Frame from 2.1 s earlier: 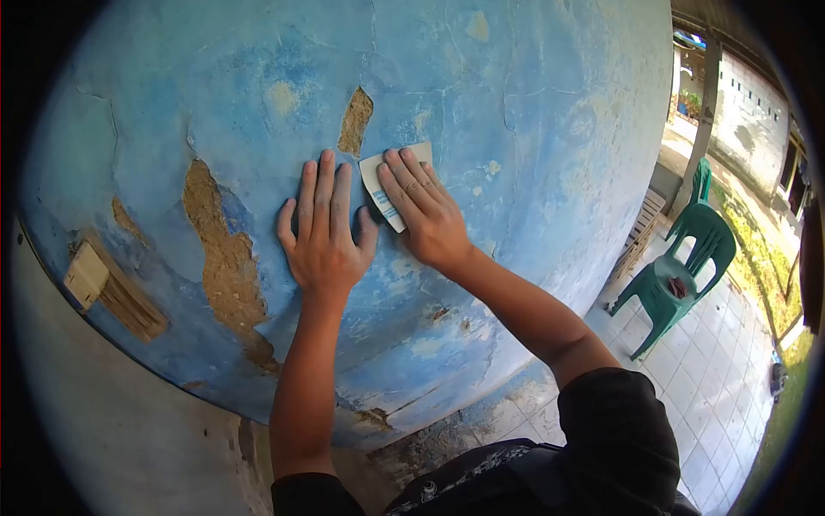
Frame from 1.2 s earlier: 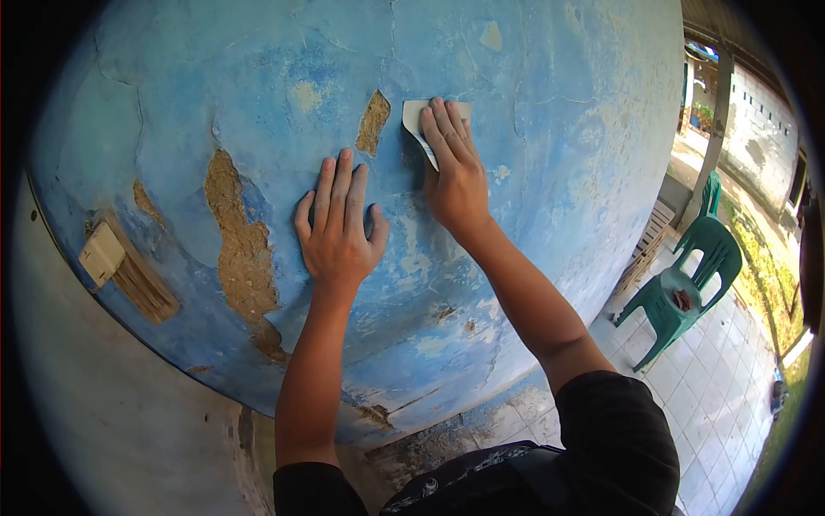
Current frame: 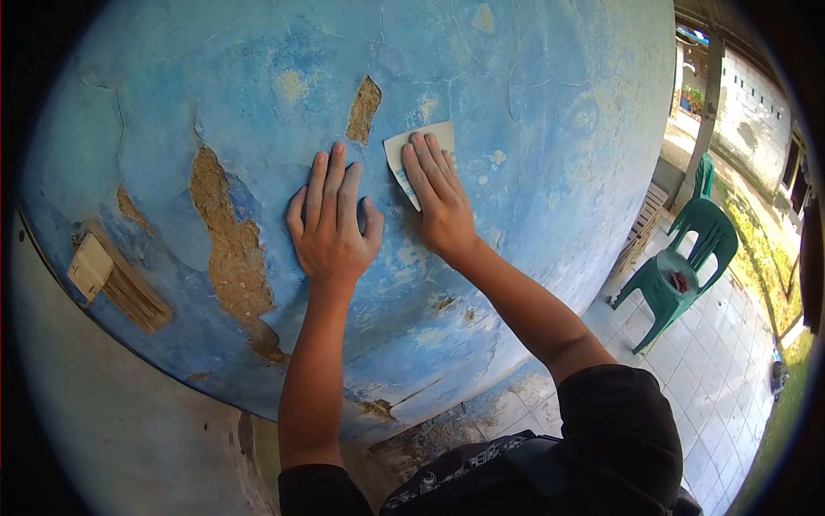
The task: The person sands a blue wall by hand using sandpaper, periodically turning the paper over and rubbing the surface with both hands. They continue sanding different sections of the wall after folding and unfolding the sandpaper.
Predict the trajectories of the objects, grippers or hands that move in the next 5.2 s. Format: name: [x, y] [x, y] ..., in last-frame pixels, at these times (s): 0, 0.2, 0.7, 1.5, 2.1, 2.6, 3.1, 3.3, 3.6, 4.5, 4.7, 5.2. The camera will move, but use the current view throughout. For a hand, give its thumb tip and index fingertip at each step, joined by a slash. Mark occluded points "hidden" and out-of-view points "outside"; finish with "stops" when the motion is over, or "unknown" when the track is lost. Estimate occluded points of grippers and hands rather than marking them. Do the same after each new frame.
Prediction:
sheet of sandpaper: [421, 161] [432, 122] [413, 168] [428, 135] [409, 154] [431, 106] [426, 137] [442, 98] [444, 100] [415, 171] [423, 106] [424, 150]
left hand: [358, 195]/[352, 164] [359, 201]/[353, 170] [358, 197]/[354, 167] [354, 199]/[350, 169] [360, 202]/[358, 174] [359, 202]/[357, 178] stops
right hand: [425, 181]/[412, 137] [424, 148]/[420, 100] [408, 184]/[407, 144] [422, 160]/[417, 120] [409, 183]/[388, 148] [437, 144]/[410, 108] [432, 161]/[407, 129] [444, 136]/[422, 101] [449, 135]/[426, 102] [416, 191]/[397, 156] [417, 138]/[405, 93] [398, 175]/[409, 136]

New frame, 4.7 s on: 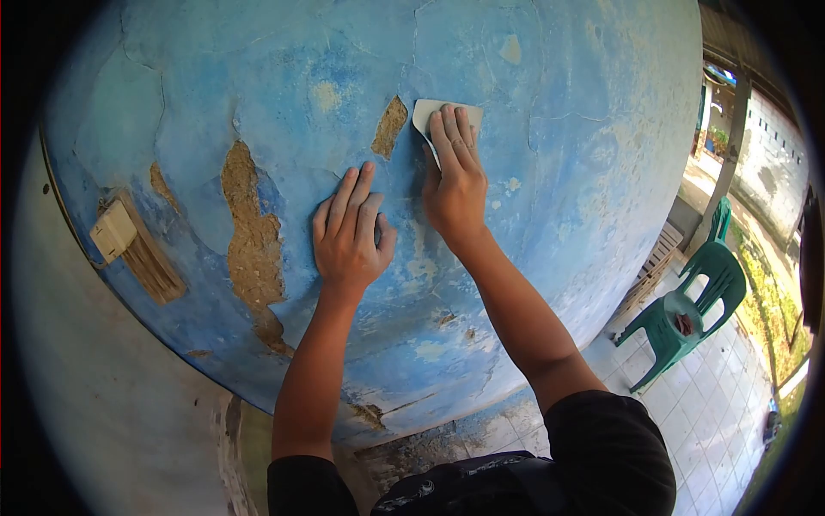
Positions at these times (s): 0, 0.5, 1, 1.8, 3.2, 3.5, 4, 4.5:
sheet of sandpaper: [446, 129] [443, 170] [445, 172] [449, 138] [447, 169] [447, 165] [467, 133] [449, 163]
left hand: [374, 211]/[378, 195] [372, 209]/[377, 195] [373, 212]/[378, 197] [373, 214]/[377, 204] [380, 184]/[376, 140] [381, 189]/[382, 140] [381, 189]/[379, 142] [380, 190]/[376, 143]
right hand: [438, 158]/[430, 116] [416, 191]/[430, 156] [425, 185]/[434, 151] [425, 156]/[429, 122] [440, 193]/[414, 166] [446, 178]/[428, 146] [461, 157]/[443, 126] [436, 186]/[418, 158]

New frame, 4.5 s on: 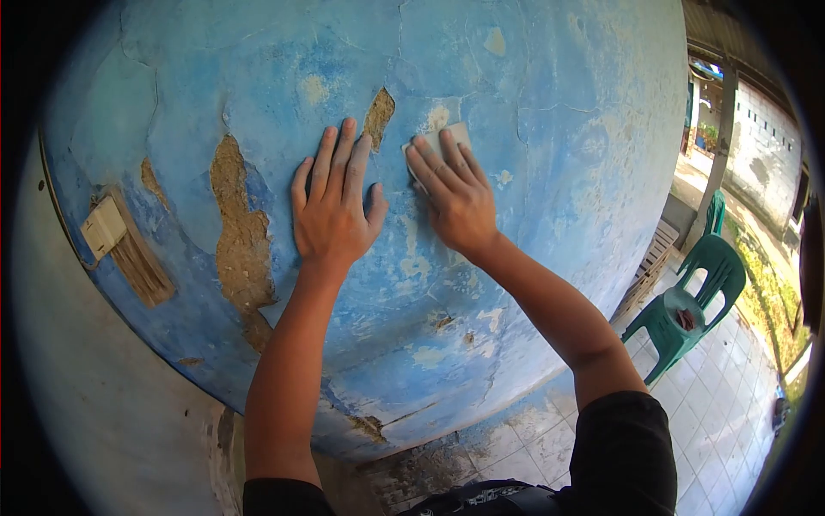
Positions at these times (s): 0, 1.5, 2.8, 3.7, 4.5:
sheet of sandpaper: [438, 155] [426, 189] [445, 170] [434, 149] [430, 169]
left hand: [369, 184]/[364, 135] [364, 188]/[361, 155] [360, 189]/[358, 160] [361, 192]/[359, 154] [360, 203]/[354, 157]
right hand: [426, 180]/[407, 151] [414, 205]/[409, 171] [434, 189]/[426, 152] [428, 169]/[418, 131] [439, 184]/[414, 156]

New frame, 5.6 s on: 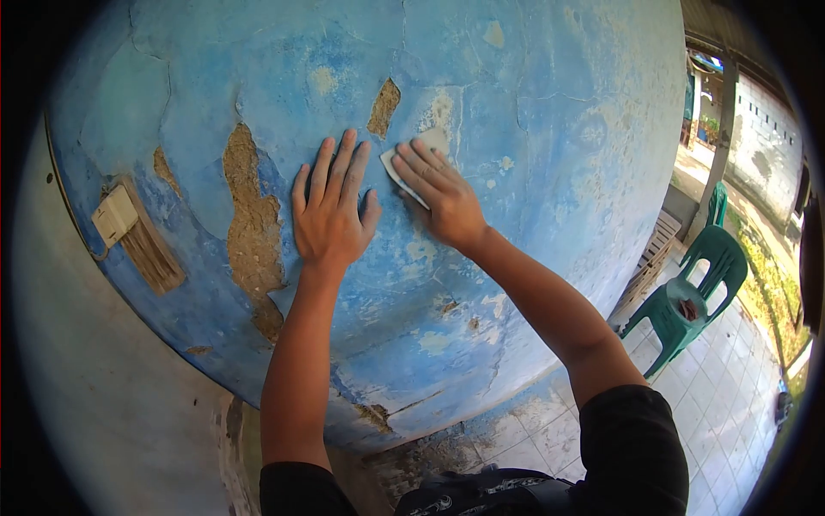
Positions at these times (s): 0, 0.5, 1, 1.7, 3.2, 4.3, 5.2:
sheet of sandpaper: [416, 165] [417, 154] [419, 132] [462, 133] [465, 168] [466, 168] [448, 166]
left hand: [367, 191]/[363, 144] [359, 149]/[361, 95] [357, 144]/[358, 98] [351, 143]/[351, 106] [351, 160]/[346, 122] unknown
right hand: [408, 179]/[399, 145] [424, 168]/[400, 145] [427, 160]/[397, 140] [432, 159]/[425, 129] [440, 179]/[446, 152] [438, 184]/[441, 156] [424, 181]/[428, 152]

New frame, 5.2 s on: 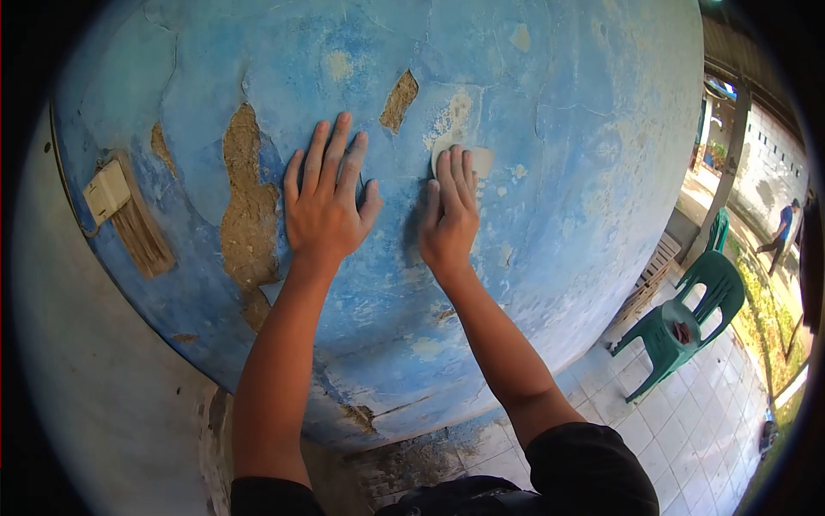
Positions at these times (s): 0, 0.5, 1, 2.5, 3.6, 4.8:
sheet of sandpaper: [460, 169] [451, 174] [454, 145] [435, 181] [453, 128] [464, 163]
right hand: [434, 183]/[442, 152] [439, 191]/[439, 160] [434, 176]/[427, 144] [414, 204]/[412, 172] [435, 148]/[439, 112] [445, 181]/[453, 147]

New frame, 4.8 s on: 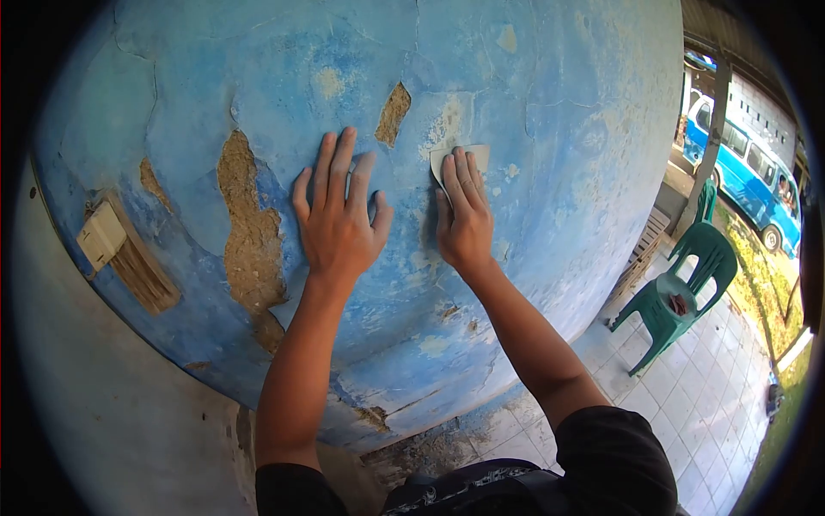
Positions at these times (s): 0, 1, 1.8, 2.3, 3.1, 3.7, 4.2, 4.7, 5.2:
sheet of sandpaper: [459, 169] [474, 136] [468, 160] [475, 136] [469, 159] [475, 106] [478, 110] [480, 94] [472, 234]
left hand: [369, 193]/[364, 155] [380, 160]/[383, 124] [419, 163]/[435, 136] [406, 141]/[395, 109] [397, 143]/[387, 116] [397, 144]/[388, 115] [395, 145]/[386, 119] [394, 154]/[389, 130] [441, 229]/[428, 201]
right hand: [442, 188]/[448, 154] [452, 141]/[463, 110] [446, 176]/[456, 142] [452, 148]/[464, 117] [451, 173]/[457, 144] [456, 126]/[465, 95] [456, 126]/[468, 96] [467, 99]/[471, 82] [491, 207]/[467, 207]

